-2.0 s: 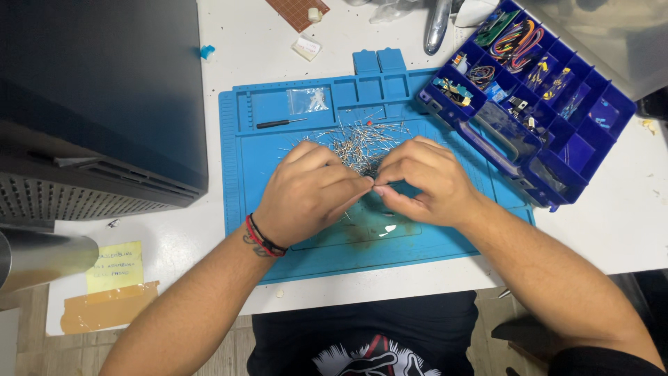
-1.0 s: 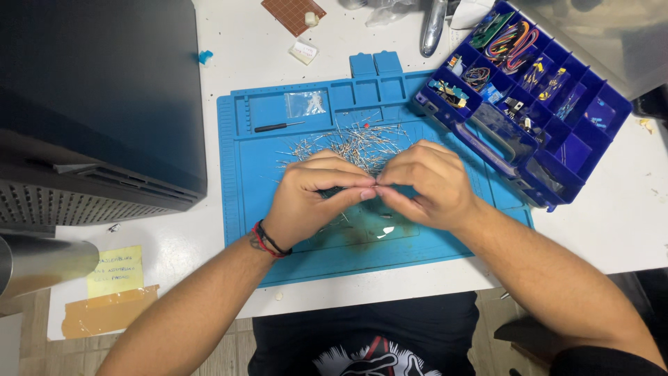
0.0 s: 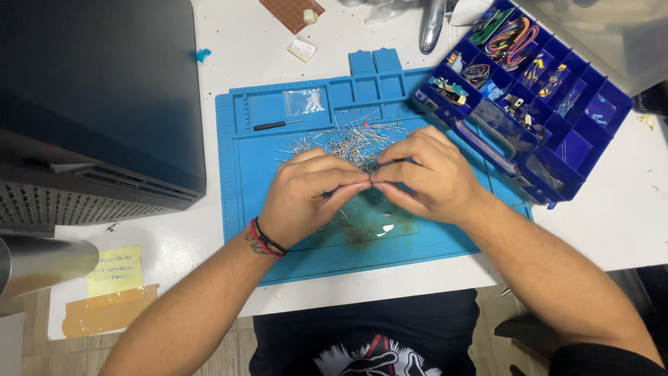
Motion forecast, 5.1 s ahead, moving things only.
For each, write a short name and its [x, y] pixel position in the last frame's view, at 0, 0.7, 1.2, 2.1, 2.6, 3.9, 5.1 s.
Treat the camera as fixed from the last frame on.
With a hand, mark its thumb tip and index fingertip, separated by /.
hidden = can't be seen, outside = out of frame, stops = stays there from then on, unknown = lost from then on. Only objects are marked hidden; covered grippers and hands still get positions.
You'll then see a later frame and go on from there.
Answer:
left hand: [363, 181]/[370, 180] [366, 186]/[373, 182] [366, 186]/[371, 186] [364, 184]/[365, 182] [364, 182]/[365, 182] [343, 161]/[334, 170] [355, 177]/[356, 173]
right hand: [376, 182]/[375, 178] [378, 182]/[378, 175] [376, 186]/[377, 183] [378, 186]/[382, 182] [385, 184]/[386, 180] [488, 90]/[497, 59] [367, 174]/[371, 172]

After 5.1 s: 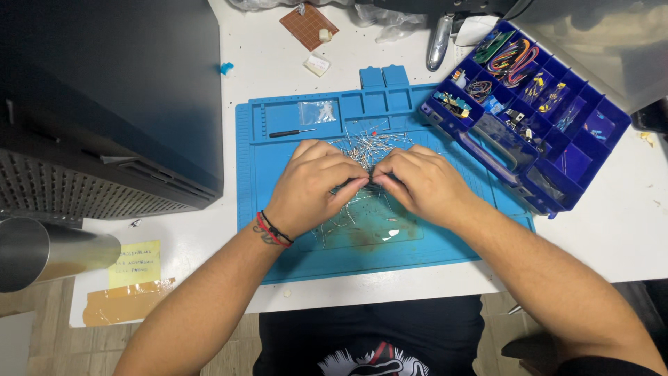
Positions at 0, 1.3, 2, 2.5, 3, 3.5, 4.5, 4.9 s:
small resistor with wire leads: [371, 179] [375, 179] [375, 181] [376, 183] [377, 184] [379, 186] [382, 196] [380, 191]
left hand: [363, 180]/[365, 177] [368, 179]/[373, 178] [371, 183]/[373, 185] [372, 185]/[375, 182] [373, 185]/[376, 182] [371, 187]/[378, 186] [378, 195]/[384, 196] [376, 193]/[380, 194]
right hand: [375, 179]/[378, 177] [374, 179]/[376, 178] [377, 180]/[379, 179] [380, 183]/[380, 179] [381, 184]/[381, 180] [383, 186]/[382, 183] [379, 196]/[382, 195] [384, 188]/[387, 185]

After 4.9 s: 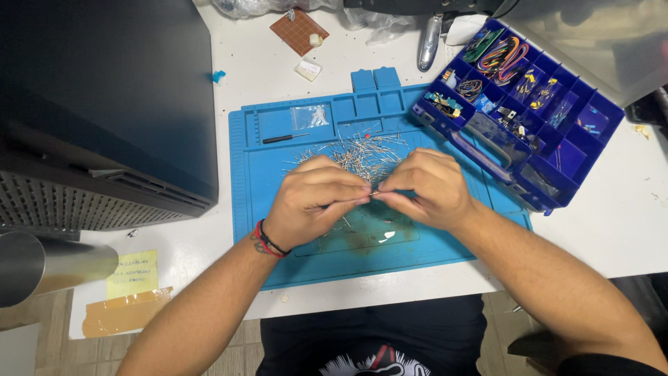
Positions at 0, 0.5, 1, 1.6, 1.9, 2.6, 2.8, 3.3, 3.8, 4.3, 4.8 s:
small resistor with wire leads: [372, 194] [393, 175] [554, 79] hidden hidden hidden hidden hidden hidden hidden hidden
small brownish resistor: [387, 220] [387, 220] [387, 220] [387, 220] [387, 220] [462, 163] [607, 110] hidden hidden hidden hidden
left hand: [367, 197]/[371, 198] [364, 192]/[364, 180] [366, 193]/[368, 187] [367, 195]/[366, 192] [365, 194]/[363, 195] [368, 195]/[364, 196] [369, 197]/[363, 197] [367, 196]/[363, 195] [343, 169]/[349, 162] [349, 181]/[352, 169] [355, 180]/[358, 176]
right hand: [375, 192]/[379, 188] [398, 170]/[392, 172] [564, 76]/[559, 77] [433, 157]/[438, 151] [401, 221]/[404, 214] [451, 171]/[464, 168] [615, 116]/[616, 109] [609, 78]/[637, 59] [379, 188]/[377, 175] [371, 182]/[376, 178] [367, 181]/[371, 176]

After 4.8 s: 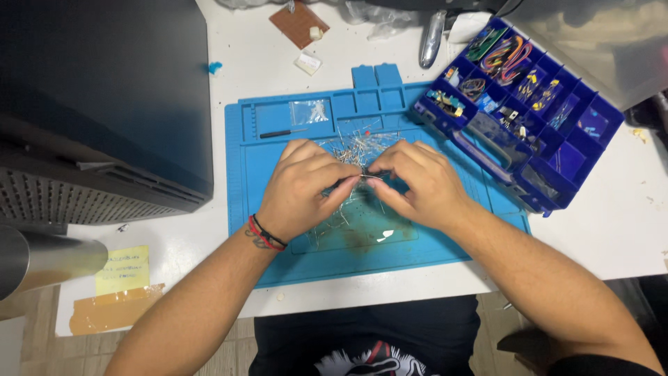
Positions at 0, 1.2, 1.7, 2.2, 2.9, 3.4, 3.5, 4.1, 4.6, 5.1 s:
small resistor with wire leads: [363, 175] [366, 185] [368, 188] [364, 186] [372, 177] [370, 183] [370, 183] [371, 185] [368, 188] [370, 194]
left hand: [355, 177]/[359, 173] [357, 185]/[359, 181] [358, 185]/[360, 184] [357, 187]/[364, 185] [368, 198]/[369, 176] [363, 185]/[368, 180] [363, 186]/[368, 180] [363, 185]/[367, 182] [363, 189]/[365, 184] [365, 194]/[363, 190]
right hand: [368, 178]/[372, 173] [373, 186]/[378, 185] [373, 188]/[379, 189] [362, 193]/[370, 175] [372, 175]/[379, 180] [372, 176]/[377, 183] [373, 177]/[379, 183] [368, 185]/[375, 185] [369, 189]/[377, 187] [371, 193]/[378, 194]

